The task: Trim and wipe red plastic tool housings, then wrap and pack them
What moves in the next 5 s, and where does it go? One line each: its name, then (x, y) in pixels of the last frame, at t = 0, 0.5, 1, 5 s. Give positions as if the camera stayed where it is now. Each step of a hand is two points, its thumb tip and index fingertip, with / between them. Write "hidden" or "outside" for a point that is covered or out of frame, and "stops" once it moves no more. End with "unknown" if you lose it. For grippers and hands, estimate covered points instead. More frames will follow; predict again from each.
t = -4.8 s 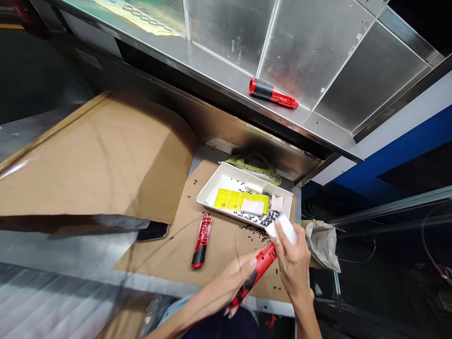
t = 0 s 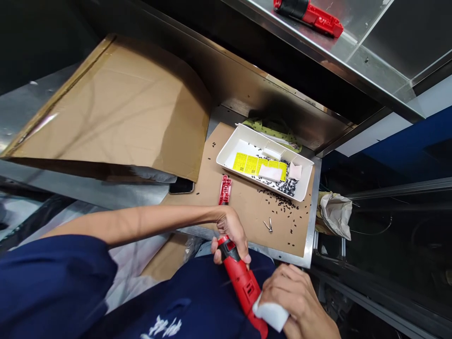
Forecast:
red and black tool housing: (242, 282) (269, 219) (251, 202) hidden
white wiping sponge: (270, 314) (313, 232) hidden hidden
left hand: (249, 265)/(250, 253) (262, 214)/(271, 208) (239, 206)/(247, 192) unknown
right hand: (272, 301)/(260, 310) (312, 227)/(313, 219) unknown

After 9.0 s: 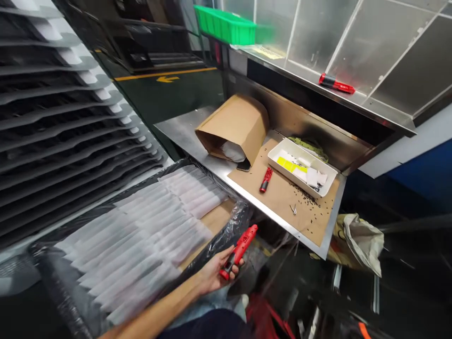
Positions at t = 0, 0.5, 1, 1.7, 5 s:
red and black tool housing: (239, 251) (253, 294) (240, 302) (248, 279) (181, 240)
red tool housing with ring end: (266, 180) (266, 180) (266, 180) (266, 180) (243, 274)
orange-handled trimming knife: (364, 331) outside outside (283, 315) (253, 333)
left hand: (238, 248)/(243, 254) (256, 286)/(258, 290) (243, 291)/(247, 296) (242, 280)/(244, 280) (252, 261)/(255, 267)

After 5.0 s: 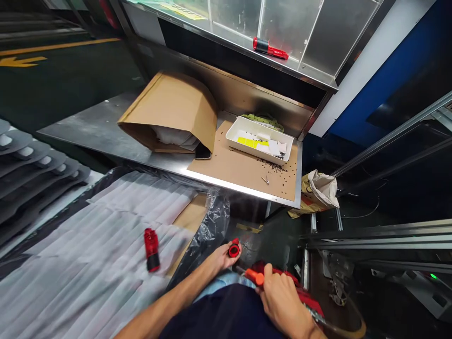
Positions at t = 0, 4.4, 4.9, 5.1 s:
red tool housing with ring end: (234, 250) (82, 241) stops
white foam wrapping sleeve: hidden (152, 170) (144, 194) (123, 205)
left hand: (238, 236)/(243, 239) (152, 186)/(153, 181) (138, 204)/(141, 206) (125, 204)/(131, 206)

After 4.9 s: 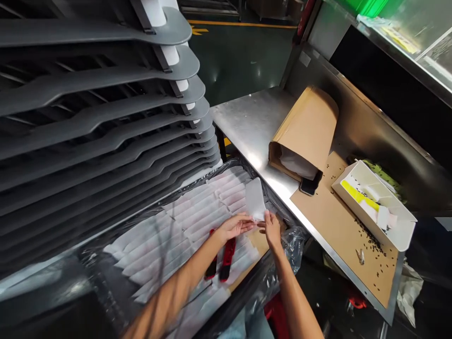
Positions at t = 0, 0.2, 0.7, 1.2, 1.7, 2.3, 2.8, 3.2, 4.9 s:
red tool housing with ring end: (227, 258) (227, 258) (239, 253) (307, 270) (319, 285) (323, 291) (329, 294) (339, 302) (281, 246)
white foam wrapping sleeve: (255, 201) (238, 202) (244, 195) (285, 213) (291, 218) (285, 216) (281, 212) (292, 218) (274, 239)
left hand: (251, 212)/(253, 214) (240, 203)/(243, 206) (249, 207)/(250, 208) (283, 228)/(283, 227) (289, 233)/(289, 232) (286, 230)/(290, 234) (291, 228)/(295, 232) (294, 229)/(300, 235) (280, 235)/(284, 236)
right hand: (263, 217)/(260, 219) (225, 270)/(233, 272) (233, 280)/(235, 282) (288, 292)/(290, 291) (294, 297)/(296, 300) (304, 301)/(305, 299) (303, 295)/(304, 292) (307, 292)/(307, 286) (322, 291)/(316, 290)

